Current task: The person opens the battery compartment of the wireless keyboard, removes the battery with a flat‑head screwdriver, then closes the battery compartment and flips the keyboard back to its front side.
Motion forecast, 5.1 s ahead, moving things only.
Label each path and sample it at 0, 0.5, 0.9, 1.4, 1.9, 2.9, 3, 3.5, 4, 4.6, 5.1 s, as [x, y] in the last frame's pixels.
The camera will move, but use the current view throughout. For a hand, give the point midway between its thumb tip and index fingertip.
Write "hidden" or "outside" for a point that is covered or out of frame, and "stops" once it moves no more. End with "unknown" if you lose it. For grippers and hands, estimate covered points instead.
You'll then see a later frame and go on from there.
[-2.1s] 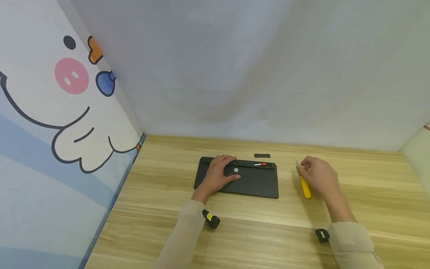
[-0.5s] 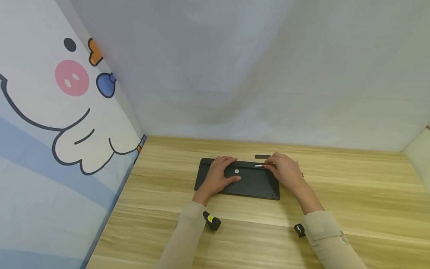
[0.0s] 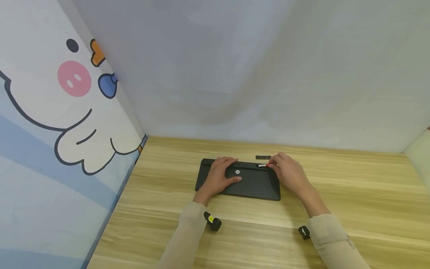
red and silver battery: [264, 165] [271, 159] [279, 155] [283, 155] [282, 157] [283, 158] [283, 159] [283, 159] hidden hidden hidden
right hand: [263, 164] [270, 158] [277, 155] [281, 154] [280, 156] [281, 159] [281, 159] [280, 158] [272, 156] [262, 157] [259, 157]

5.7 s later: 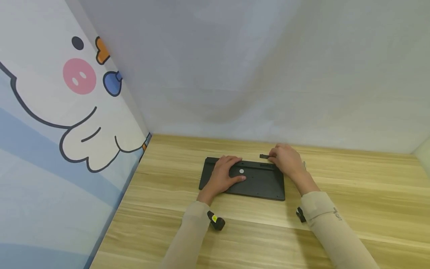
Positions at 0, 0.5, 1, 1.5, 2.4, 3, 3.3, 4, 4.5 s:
small black battery cover: [267, 156] [268, 156] [271, 155] [271, 158] [268, 165] stops
right hand: [264, 157] [264, 155] [267, 154] [268, 156] [265, 163] [265, 163] [265, 162] [264, 166] [264, 166]

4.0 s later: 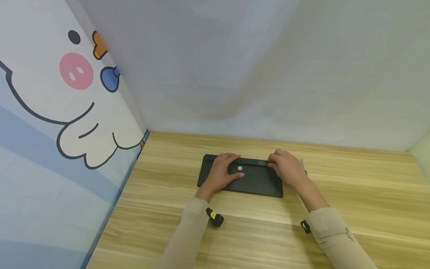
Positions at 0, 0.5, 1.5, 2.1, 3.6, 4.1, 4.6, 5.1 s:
black wireless keyboard: [241, 176] [241, 176] [241, 176] [241, 176] [241, 176] [243, 171] [246, 159] [251, 156]
right hand: [263, 162] [262, 163] [264, 162] [284, 166] [299, 180] stops

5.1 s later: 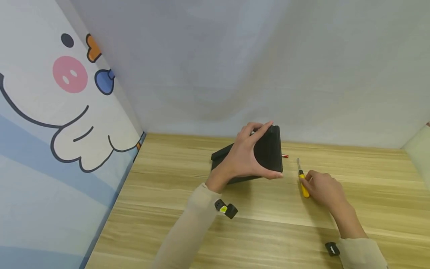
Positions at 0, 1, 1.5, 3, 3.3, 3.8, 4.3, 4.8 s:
black wireless keyboard: [247, 156] [242, 150] [240, 151] [250, 157] [249, 157] [246, 160] [245, 161] [245, 164]
left hand: [270, 148] [243, 130] [236, 130] [233, 133] [226, 135] [219, 145] [211, 151] [207, 157]
right hand: [296, 180] [296, 178] [289, 171] [255, 179] [260, 177] [265, 176] [270, 172] [273, 170]

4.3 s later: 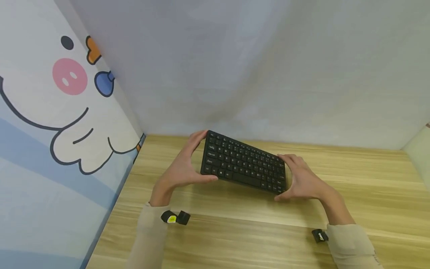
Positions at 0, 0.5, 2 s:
black wireless keyboard: [245, 162] [245, 166] [242, 173]
left hand: [211, 152] [207, 159] [207, 169]

